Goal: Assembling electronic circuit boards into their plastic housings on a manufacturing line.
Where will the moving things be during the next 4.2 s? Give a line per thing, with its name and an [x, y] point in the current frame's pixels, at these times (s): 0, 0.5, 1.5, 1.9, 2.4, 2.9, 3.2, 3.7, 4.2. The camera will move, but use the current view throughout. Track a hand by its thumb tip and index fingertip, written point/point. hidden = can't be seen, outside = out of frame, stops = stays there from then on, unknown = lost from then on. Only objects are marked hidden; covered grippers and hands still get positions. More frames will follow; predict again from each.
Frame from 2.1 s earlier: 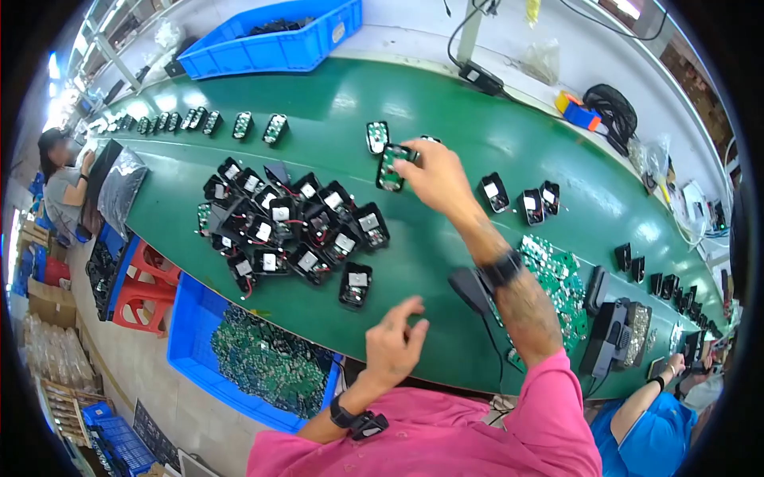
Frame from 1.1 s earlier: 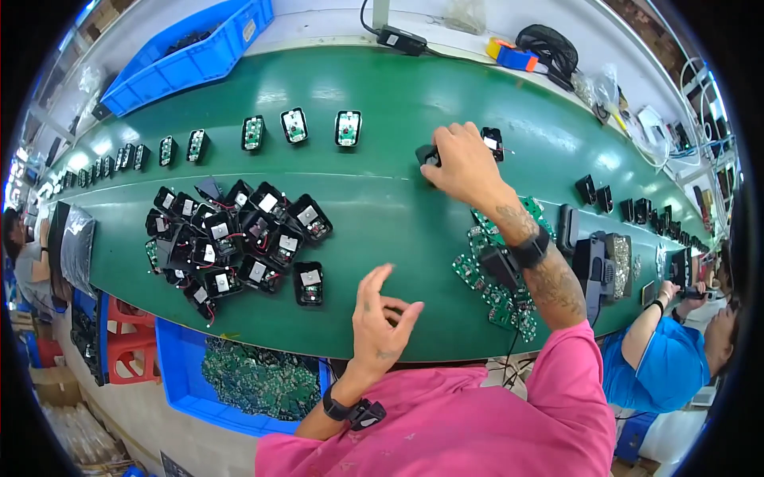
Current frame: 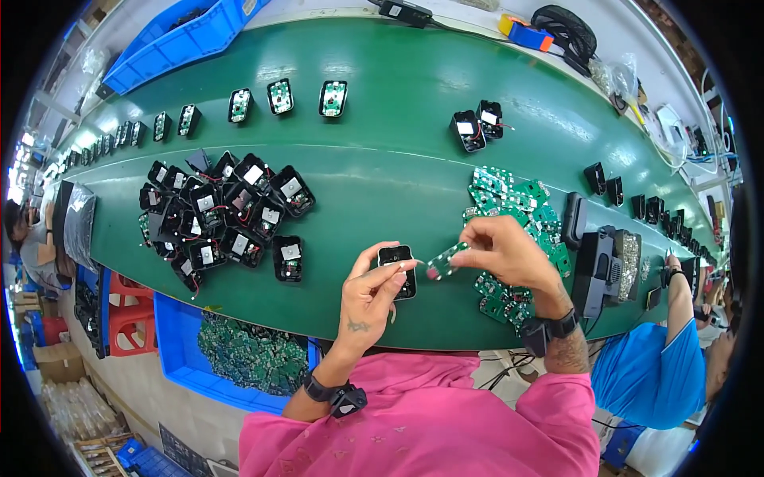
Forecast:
black plastic housing: [398, 270] [396, 260] [405, 259] [401, 259] [403, 260] [410, 262] [409, 261] [405, 257] [396, 252]
green circuit board: [446, 261] [407, 277] [405, 279] [408, 278] [410, 282] [406, 287] [404, 286] [404, 281] [396, 266]
left hand: [403, 274]/[411, 261] [397, 282]/[407, 270] [408, 282]/[395, 242] [404, 284]/[388, 246] [403, 289]/[389, 257] [406, 290]/[402, 262] [406, 289]/[402, 258] [403, 282]/[398, 254] [394, 268]/[381, 233]
right hand: [458, 263]/[470, 252] [420, 269]/[422, 264] [427, 281]/[428, 277] [423, 294]/[427, 294] [419, 298]/[425, 296] [422, 302]/[429, 300] [422, 301]/[424, 295] [418, 293]/[419, 288] [421, 269]/[427, 270]

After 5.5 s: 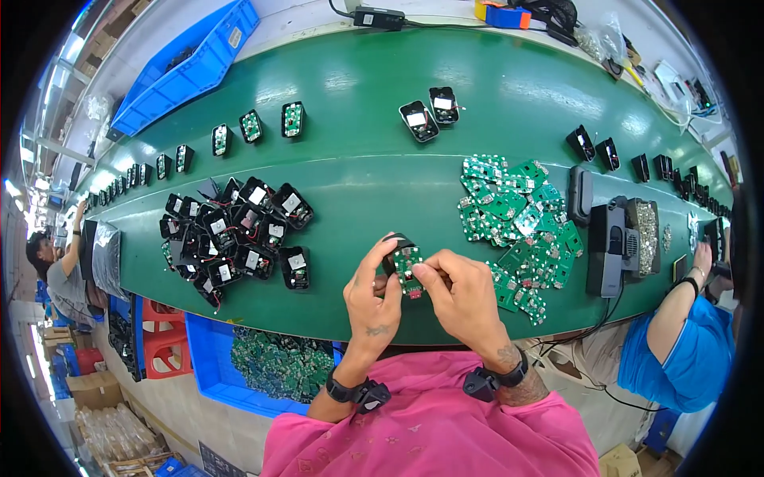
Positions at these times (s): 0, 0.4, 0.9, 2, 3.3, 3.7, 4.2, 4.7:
black plastic housing: [402, 260] [397, 262] [397, 259] [400, 264] [356, 237] [322, 119] stops
black plastic housing: [419, 122] [419, 122] [419, 122] [419, 122] [419, 122] [419, 122] [404, 124] [388, 156]
green circuit board: [408, 270] [400, 262] [398, 259] [401, 266] [355, 235] [321, 118] stops
left hand: [394, 275]/[391, 242] [395, 265]/[387, 239] [392, 260]/[385, 236] [394, 277]/[389, 238] [355, 238]/[349, 218] [374, 259]/[362, 236] [384, 258]/[377, 240] [389, 263]/[359, 234]
right hand: [420, 267]/[429, 272] [416, 262]/[419, 247] [411, 262]/[410, 241] [414, 268]/[425, 278] [375, 226]/[370, 202] [333, 121]/[339, 108] [423, 141]/[394, 103] [404, 188]/[381, 136]

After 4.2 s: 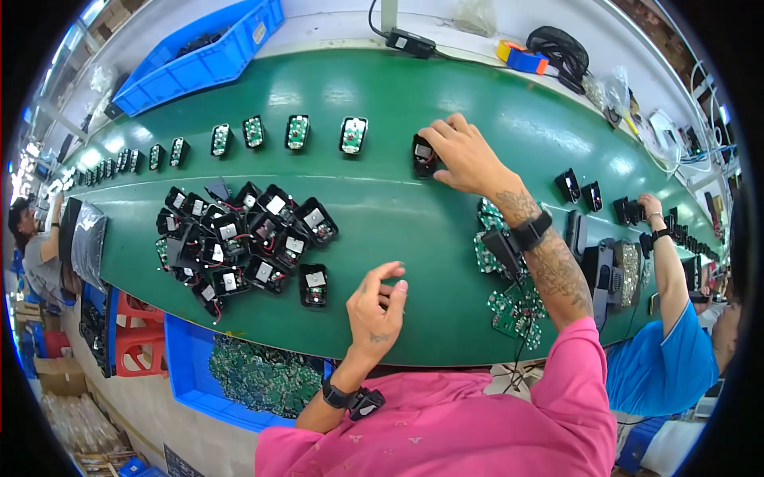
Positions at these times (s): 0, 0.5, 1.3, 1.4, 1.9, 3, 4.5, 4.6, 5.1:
black plastic housing: [425, 155] [412, 186] [426, 293] [419, 290] [396, 289] [446, 331] [441, 300] [442, 300] [448, 308]
green circuit board: hidden hidden hidden hidden hidden [537, 340] [441, 318] [442, 319] [443, 330]
left hand: [401, 284]/[395, 266] [410, 290]/[383, 259] [431, 311]/[430, 300] [423, 306]/[423, 299] [400, 298]/[395, 297] [454, 334]/[457, 332] [434, 323]/[429, 290] [434, 324]/[431, 291] [434, 333]/[442, 303]
right hand: [443, 175]/[422, 134] [427, 219]/[413, 166] [466, 289]/[469, 272] [484, 272]/[489, 255] [543, 331]/[552, 322] [530, 352]/[539, 347] [453, 328]/[458, 324] [453, 330]/[458, 327] [455, 340]/[461, 339]

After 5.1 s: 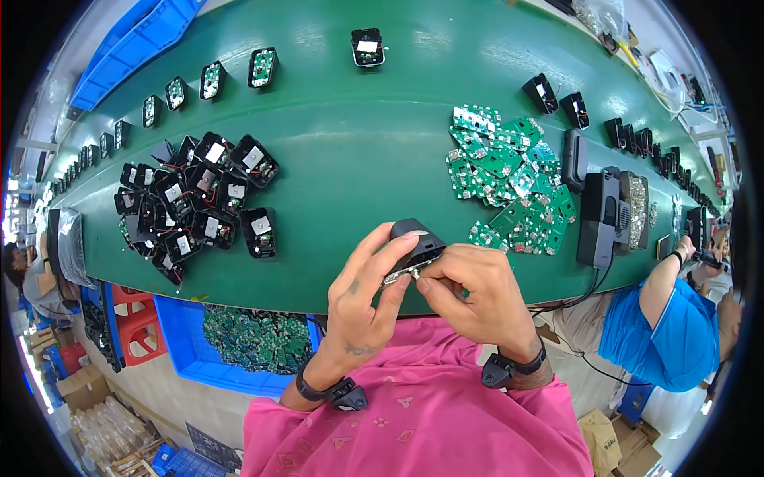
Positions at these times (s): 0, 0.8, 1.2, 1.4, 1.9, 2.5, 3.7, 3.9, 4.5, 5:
black plastic housing: [417, 242] [391, 240] [386, 246] [392, 241] [399, 243] [397, 243] [314, 208] [275, 192] [265, 65] [265, 65]
black plastic housing: [366, 48] [366, 48] [366, 48] [366, 48] [366, 48] [366, 48] [366, 48] [366, 48] [376, 128] [387, 225]
green circuit board: [409, 271] [394, 260] [397, 267] [394, 275] [404, 254] [397, 245] [315, 207] [275, 191] [265, 64] [265, 64]
left hand: [401, 274]/[405, 237] [409, 276]/[400, 221] [402, 275]/[401, 231] [397, 264]/[398, 230] [385, 268]/[386, 219] [383, 243]/[383, 216] [308, 202]/[301, 185] [270, 193]/[259, 172] [386, 266]/[369, 237] [403, 252]/[340, 179]
right hand: [425, 283]/[432, 282] [420, 255]/[429, 254] [421, 258]/[423, 269] [411, 263]/[419, 273] [414, 250]/[424, 261] [406, 246]/[399, 208] [329, 201]/[315, 173] [290, 177]/[276, 155] [323, 62]/[319, 22] [409, 256]/[369, 181]

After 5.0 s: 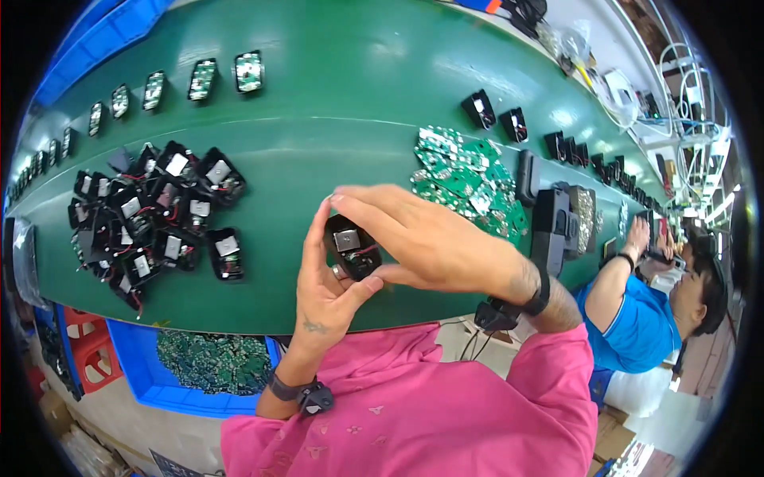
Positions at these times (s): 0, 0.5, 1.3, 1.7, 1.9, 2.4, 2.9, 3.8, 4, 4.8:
black plastic housing: [353, 247] [356, 268] [372, 260] [369, 259] [372, 257] [382, 260] [385, 260] [383, 257] [389, 263] [385, 258]
green circuit board: hidden [455, 278] [388, 289] [386, 281] [385, 278] [378, 276] [388, 273] [391, 277] [392, 287] [392, 272]
left hand: [376, 274]/[309, 202] [376, 288]/[345, 241] [371, 284]/[385, 258] [367, 281]/[379, 268] [377, 284]/[360, 237] [378, 280]/[364, 236] [377, 283]/[363, 241] [374, 288]/[355, 245] [375, 296]/[372, 255] [386, 287]/[379, 240]
right hand: [381, 278]/[345, 207] [458, 298]/[463, 281] [402, 288]/[400, 265] [401, 277]/[398, 257] [394, 275]/[395, 254] [384, 282]/[380, 267] [377, 293]/[373, 280] [398, 289]/[401, 287] [400, 294]/[405, 294] [402, 267]/[403, 266]

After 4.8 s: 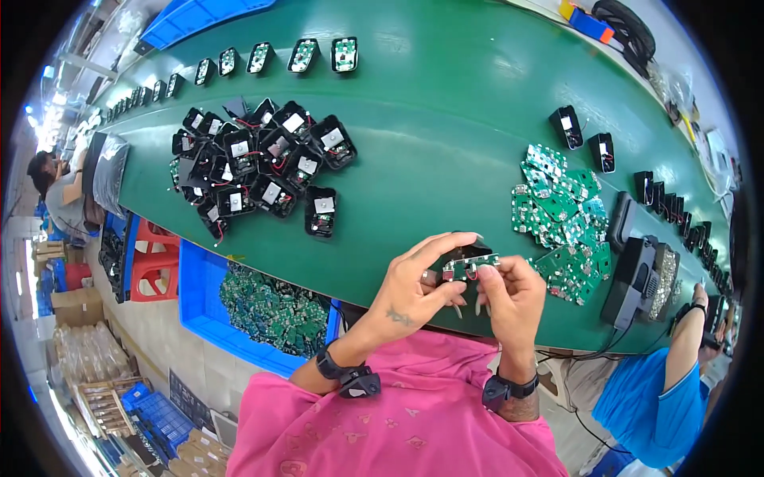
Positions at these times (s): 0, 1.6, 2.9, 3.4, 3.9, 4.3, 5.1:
black plastic housing: [468, 252] [448, 250] [368, 64] stops
black plastic housing: [320, 211] [320, 211] [320, 211] [425, 286] [482, 295] [466, 303] [448, 254]
green circuit board: [470, 268] [448, 250] [368, 63] [370, 69] stops
left hand: [460, 284]/[467, 236] [431, 246]/[435, 226] [337, 234]/[288, 197] [400, 300]/[420, 261] [468, 329]/[474, 258] [453, 307]/[473, 285] [443, 268]/[455, 267]
right hand: [482, 270]/[482, 270] [454, 252]/[457, 215] [392, 66]/[409, 54] [543, 292]/[555, 279] [499, 317]/[513, 287] [486, 295]/[486, 281] [485, 266]/[478, 253]

